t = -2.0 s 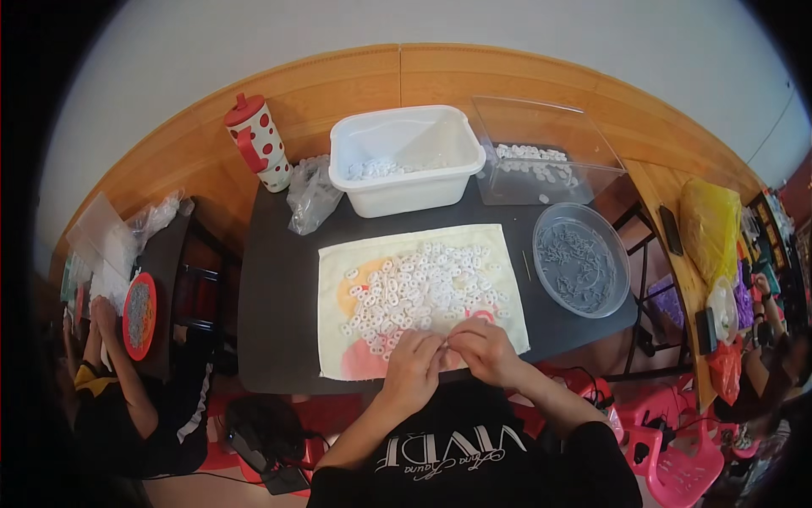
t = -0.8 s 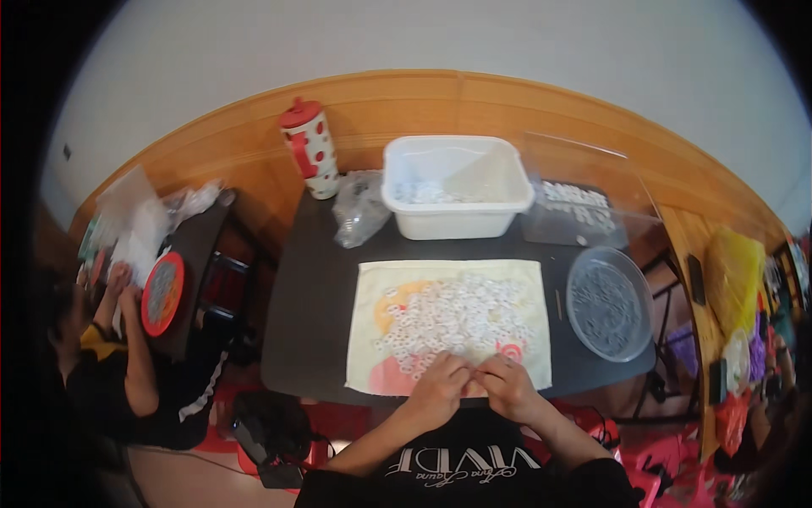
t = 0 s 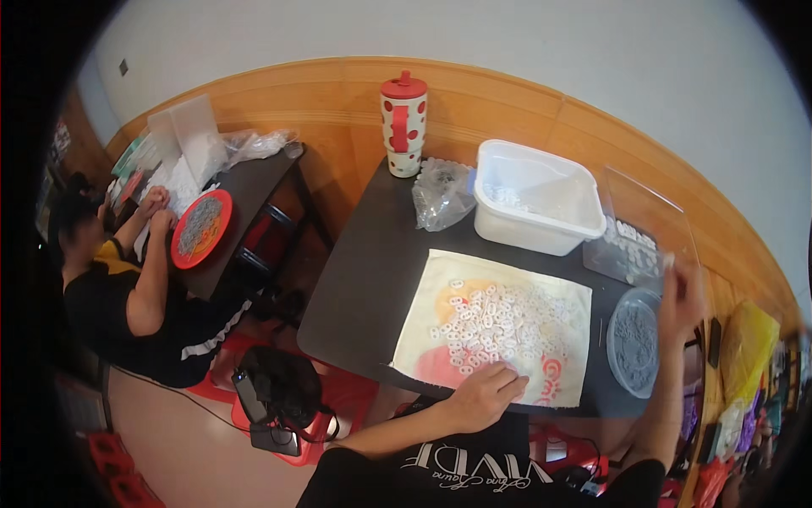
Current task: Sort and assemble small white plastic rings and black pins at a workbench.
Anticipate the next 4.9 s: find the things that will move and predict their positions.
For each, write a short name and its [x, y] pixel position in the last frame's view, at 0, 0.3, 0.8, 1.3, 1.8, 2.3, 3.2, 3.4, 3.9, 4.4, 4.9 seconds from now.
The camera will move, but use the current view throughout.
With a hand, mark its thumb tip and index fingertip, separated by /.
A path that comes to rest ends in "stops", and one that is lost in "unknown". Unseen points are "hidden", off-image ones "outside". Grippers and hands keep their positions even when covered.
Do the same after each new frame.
left hand: [515, 394]/[528, 379] [443, 340]/[449, 331] [473, 320]/[482, 292] [481, 345]/[508, 329] [487, 360]/[503, 348] [486, 361]/[503, 345] [510, 369]/[518, 369] [512, 371]/[518, 362] [509, 372]/[516, 365] stops
right hand: [668, 271]/[669, 273] [627, 298]/[627, 296] [547, 386]/[544, 376] [543, 382]/[535, 365] [532, 368]/[531, 355] [517, 367]/[514, 356] [639, 371]/[639, 365] [634, 373]/[632, 364] [640, 370]/[637, 362] [634, 367]/[633, 356] [636, 357]/[636, 352]

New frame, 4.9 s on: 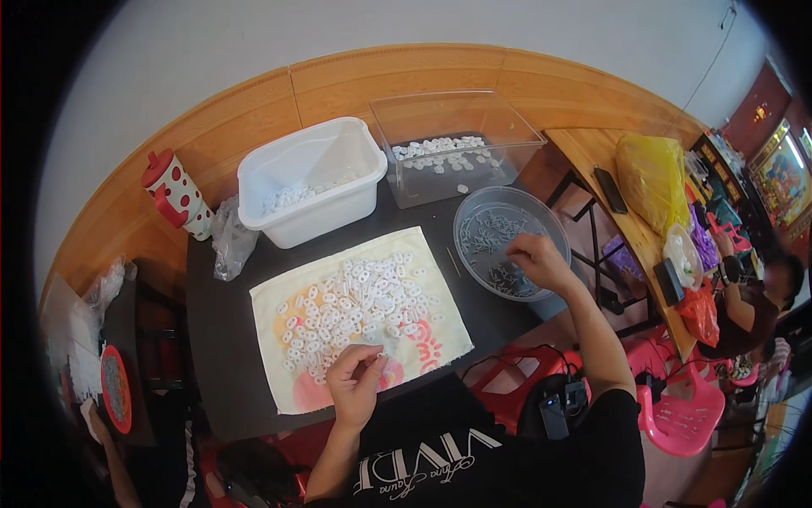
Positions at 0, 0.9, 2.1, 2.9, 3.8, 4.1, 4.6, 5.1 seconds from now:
right hand: [514, 258]/[511, 254] [499, 264]/[494, 259] [399, 350]/[379, 340] [395, 353]/[366, 340] [393, 349]/[387, 325] [397, 344]/[392, 331] [392, 342]/[377, 328] [389, 345]/[378, 341]

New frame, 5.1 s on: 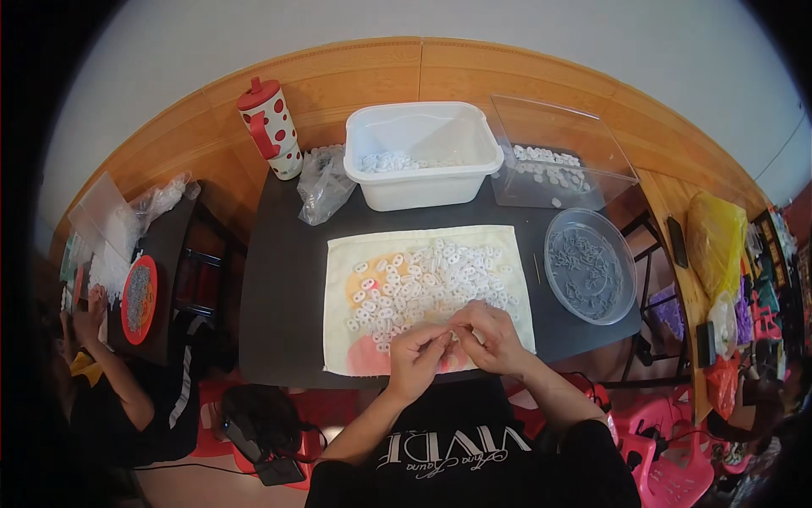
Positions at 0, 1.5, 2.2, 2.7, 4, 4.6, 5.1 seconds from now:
small white plastic cover piece: hidden hidden hidden [475, 326] [457, 328] stops
right hand: [461, 331]/[454, 323] [487, 344]/[483, 338] [483, 350]/[480, 343] [481, 338]/[477, 331] [465, 331]/[460, 325] [462, 335]/[458, 330] [466, 338]/[461, 330]

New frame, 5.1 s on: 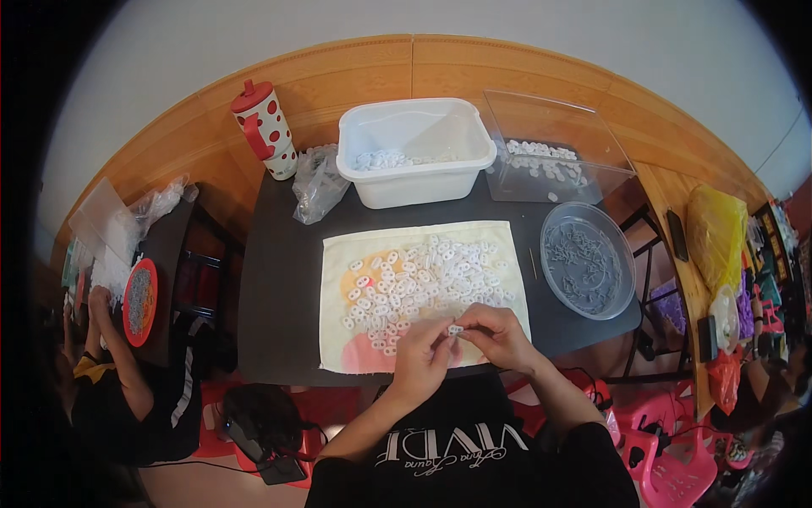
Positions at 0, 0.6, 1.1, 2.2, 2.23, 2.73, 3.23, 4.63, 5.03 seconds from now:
small white plastic ring: [454, 330] [454, 337] [452, 336] hidden hidden [561, 143] hidden hidden hidden
small white plastic cover piece: [454, 329] [454, 337] [452, 336] hidden hidden [561, 143] hidden hidden hidden
left hand: [450, 339]/[452, 320] [450, 344]/[453, 335] [440, 347]/[448, 338] [441, 352]/[448, 343] [442, 351]/[448, 342] [449, 346]/[453, 328] [453, 350]/[454, 331] [450, 328]/[450, 310] [451, 323]/[455, 314]
right hand: [462, 334]/[457, 326] [465, 339]/[459, 335] [469, 351]/[459, 341] [467, 359]/[459, 353] [466, 357]/[459, 351] [563, 158]/[565, 161] [462, 297]/[447, 279] [468, 309]/[465, 302] [466, 318]/[462, 309]

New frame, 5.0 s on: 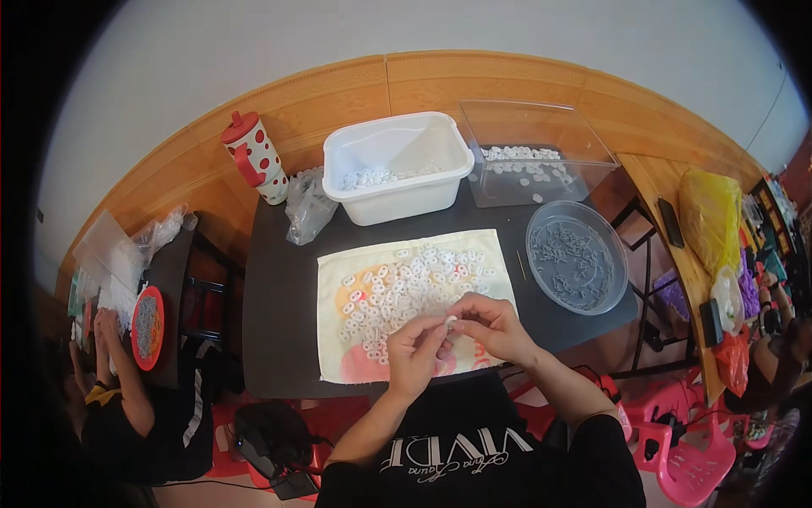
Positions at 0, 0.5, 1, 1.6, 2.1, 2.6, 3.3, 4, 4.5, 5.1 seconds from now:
small white plastic ring: [450, 320] [438, 326] [425, 331] [434, 335] [433, 335] [442, 334] [438, 338] stops
left hand: [442, 330]/[446, 321] [441, 347]/[441, 334] [425, 339]/[425, 328] [430, 338]/[432, 332] [427, 337]/[430, 331] [432, 341]/[436, 331] [431, 343]/[431, 322] stops
right hand: [456, 324]/[451, 315] [456, 320]/[453, 313] [448, 322]/[447, 316] [446, 343]/[445, 336] [593, 279]/[591, 273] [590, 284]/[585, 278] [446, 332]/[439, 327] [445, 333]/[442, 329] [446, 341]/[443, 334] [451, 339]/[448, 325]

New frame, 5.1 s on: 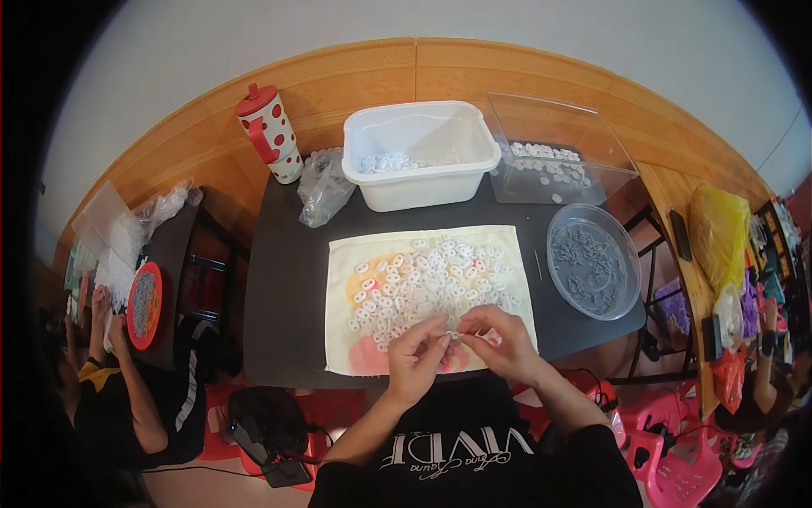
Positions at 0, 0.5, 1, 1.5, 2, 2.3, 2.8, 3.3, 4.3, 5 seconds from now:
right hand: [466, 336]/[465, 321] [467, 337]/[460, 319] [460, 333]/[455, 323] [457, 332]/[451, 325] [485, 322]/[483, 317] [466, 335]/[464, 327] [465, 342]/[457, 339] [464, 325]/[460, 313] [471, 339]/[468, 326] [483, 351]/[470, 340]

